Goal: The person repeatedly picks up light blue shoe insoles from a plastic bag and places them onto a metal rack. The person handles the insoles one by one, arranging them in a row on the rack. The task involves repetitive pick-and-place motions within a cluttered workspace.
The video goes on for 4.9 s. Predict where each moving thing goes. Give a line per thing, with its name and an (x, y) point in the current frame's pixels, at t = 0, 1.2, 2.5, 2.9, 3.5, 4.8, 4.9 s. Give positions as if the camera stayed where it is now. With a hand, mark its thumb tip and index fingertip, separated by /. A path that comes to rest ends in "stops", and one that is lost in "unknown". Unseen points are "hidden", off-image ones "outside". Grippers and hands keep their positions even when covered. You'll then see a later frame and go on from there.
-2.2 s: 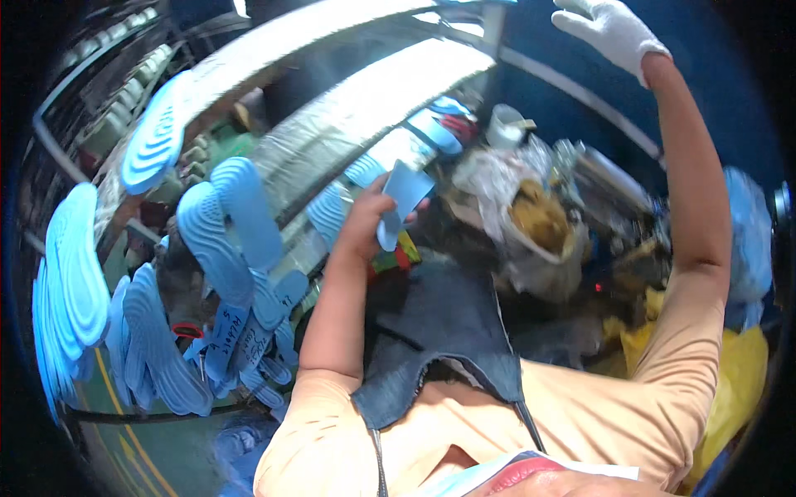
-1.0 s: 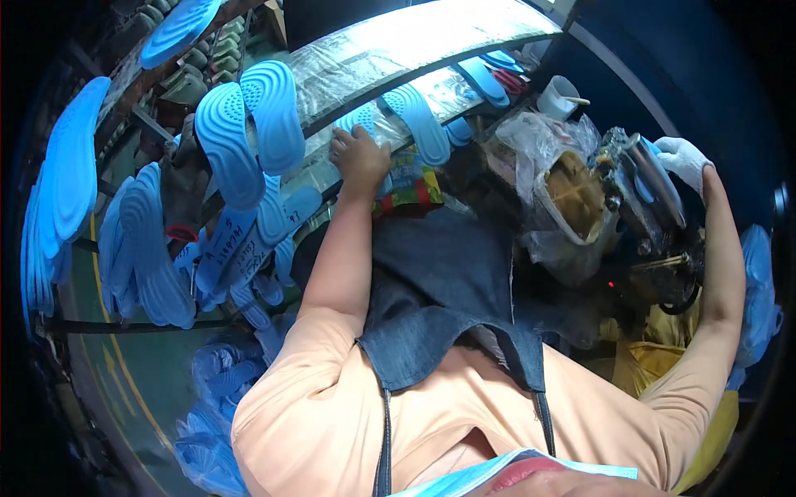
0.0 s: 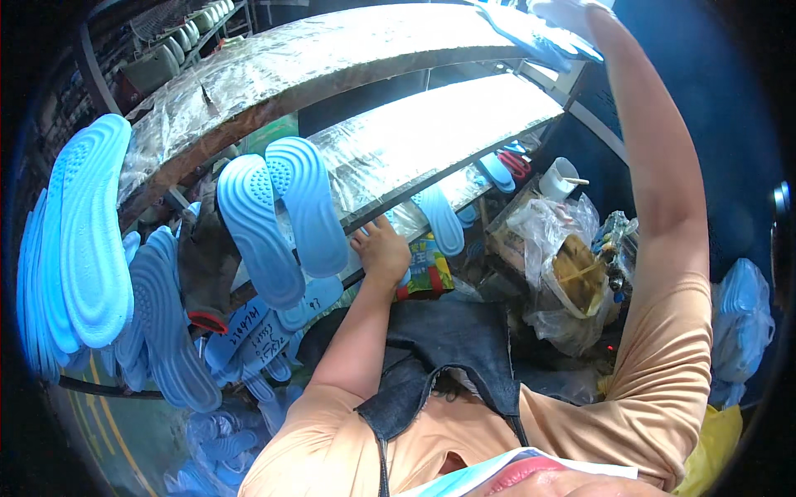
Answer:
light blue insole: hidden (615, 299) (486, 30) (478, 32) stops
light blue insole: (440, 219) (440, 219) (443, 212) (431, 212) (621, 332) (548, 40) (519, 35)
light blue insole: hidden (385, 240) (385, 240) (385, 240) (385, 240) (374, 229) (373, 229)
left hand: (400, 236)/(373, 212) (604, 276)/(614, 298) (460, 225)/(430, 196) (435, 225)/(420, 200) (600, 338)/(625, 300) (392, 230)/(384, 213) (393, 230)/(385, 213)
right hand: (532, 26)/outside (672, 231)/(668, 212) outside/(484, 4) (538, 15)/(529, 8) (692, 215)/(686, 197) (598, 26)/(578, 12) (566, 14)/outside

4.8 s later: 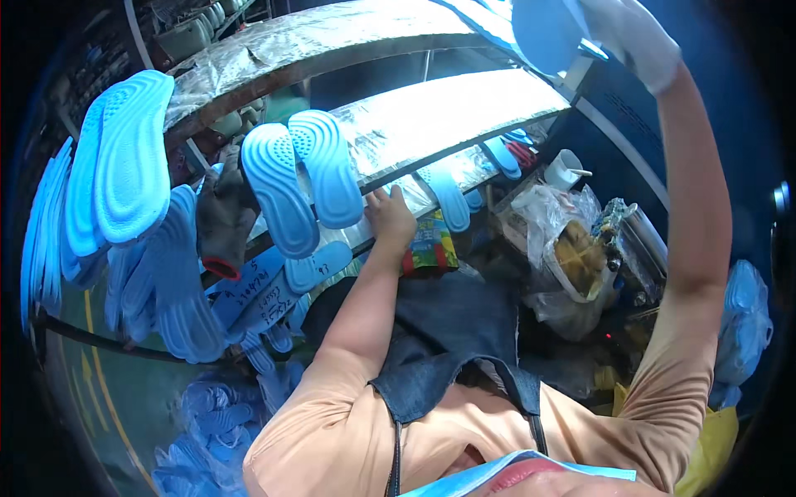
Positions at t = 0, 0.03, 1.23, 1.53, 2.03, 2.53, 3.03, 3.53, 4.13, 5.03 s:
light blue insole: (547, 31) (522, 26) (427, 20) stops
light blue insole: (383, 205) (382, 205) (478, 220) (614, 309) (629, 268) (652, 210) (430, 11) (342, 37) stops
light blue insole: (445, 196) (445, 196) (445, 196) (445, 196) (445, 196) (442, 178) (439, 182) (448, 187) (587, 264) (637, 242)
light blue insole: hidden hidden (394, 209) (394, 209) (394, 209) (394, 209) (394, 209) (394, 209) (394, 209) (390, 187)
left hand: (400, 208)/(393, 192) (401, 208)/(394, 192) (452, 221)/(462, 202) (597, 288)/(615, 288) (515, 234)/(505, 220) (466, 206)/(442, 178) (463, 206)/(441, 178) (455, 206)/(442, 182) (554, 288)/(578, 238) (409, 211)/(387, 195)
right hand: (594, 21)/(577, 9) (565, 10)/outside (618, 140)/(612, 75) (677, 217)/(679, 180) (654, 229)/(651, 226) (665, 202)/(660, 199) outside outside (685, 162)/(677, 144) (650, 230)/(644, 221)

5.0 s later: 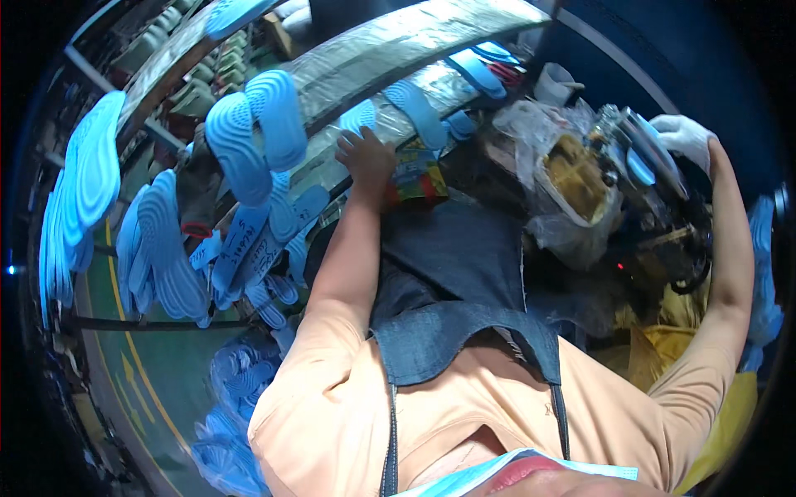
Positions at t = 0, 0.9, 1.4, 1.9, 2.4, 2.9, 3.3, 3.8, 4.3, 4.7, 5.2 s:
light blue insole: (642, 155) (167, 38) (179, 41) stops
light blue insole: (361, 124) (365, 134) (347, 139) (579, 197) (632, 178) (652, 117) outside outside outside hidden hidden
light blue insole: (417, 113) (417, 113) (417, 113) (417, 113) (417, 113) (420, 107) (424, 106) (428, 110) (420, 104) (441, 120) (645, 214)
left hand: (389, 145)/(365, 134) (381, 141)/(375, 134) (376, 141)/(370, 127) (544, 186)/(584, 177) (548, 167)/(547, 173) (438, 132)/(419, 113) (446, 133)/(419, 108) (451, 139)/(425, 113) (435, 137)/(419, 109) (428, 143)/(437, 111) (605, 221)/(626, 192)
right hand: (656, 143)/(649, 134) outside outside (695, 76)/(684, 64) (665, 139)/(653, 131) (666, 120)/(659, 117) outside outside outside (629, 6)/outside (700, 139)/(698, 118)

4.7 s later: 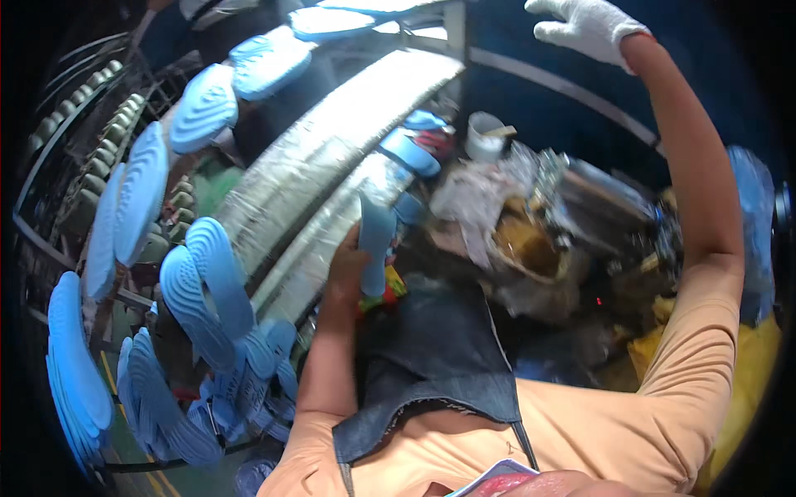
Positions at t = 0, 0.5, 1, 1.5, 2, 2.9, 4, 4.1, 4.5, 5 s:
light blue insole: (374, 244) (584, 293) (584, 212) (602, 115) (425, 304) (392, 341) (478, 4) outside outside outside
left hand: (374, 256)/(376, 216) (565, 303)/(585, 255) (485, 280)/(495, 275) (446, 274)/(457, 266) (323, 252)/(384, 226) (289, 302)/(347, 264) (401, 251)/(428, 240) (410, 245)/(435, 235) (422, 246)/(443, 237) (432, 254)/(451, 244)
right hand: (546, 29)/(542, 7) (659, 155)/(651, 127) (606, 171)/(593, 168) (617, 102)/(609, 97) (431, 258)/(412, 258) (412, 311)/(394, 321) outside outside outside outside

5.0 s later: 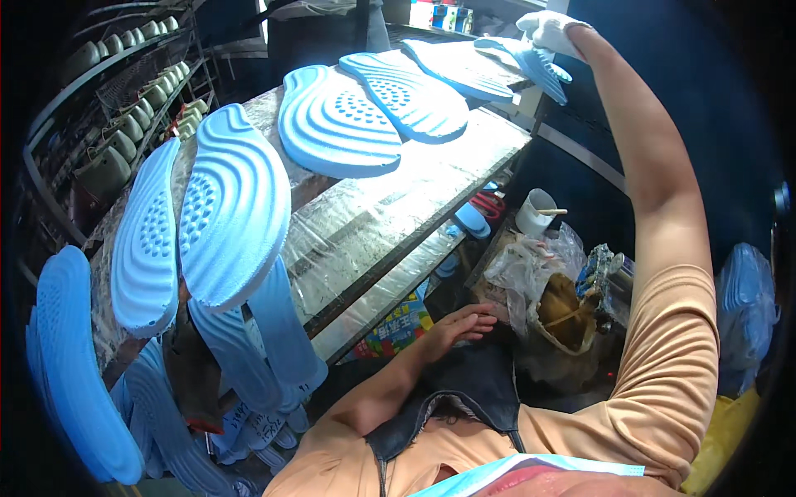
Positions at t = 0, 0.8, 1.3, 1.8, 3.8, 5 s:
light blue insole: (527, 66) (526, 65) (512, 52) hidden hidden hidden
left hand: (472, 316)/(487, 308) (478, 328)/(489, 314) (485, 333)/(496, 315) (498, 369)/(511, 366) (594, 481)/(595, 474) (588, 477)/(589, 470)
right hand: (529, 43)/(520, 32) (494, 45)/(504, 16) (478, 20)/(492, 13) (654, 333)/(652, 311) outside unknown

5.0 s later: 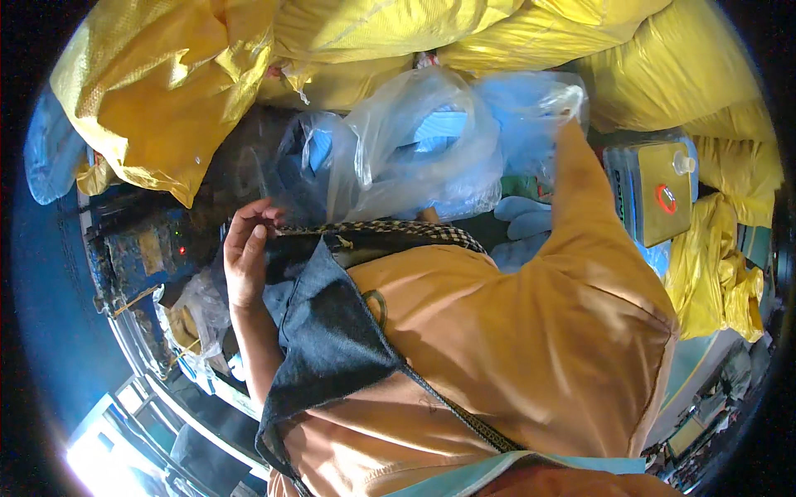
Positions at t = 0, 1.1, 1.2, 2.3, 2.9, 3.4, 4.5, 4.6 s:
stack of blue insoles: hidden hidden hidden hidden (490, 73) (247, 196) (198, 295) (197, 303)
left hand: (264, 226)/(266, 202) (237, 248)/(238, 227) (236, 249)/(238, 228) (236, 256)/(236, 233) (260, 250)/(266, 217) (231, 272)/(218, 257) (182, 313)/(179, 266) (186, 321)/(180, 288)

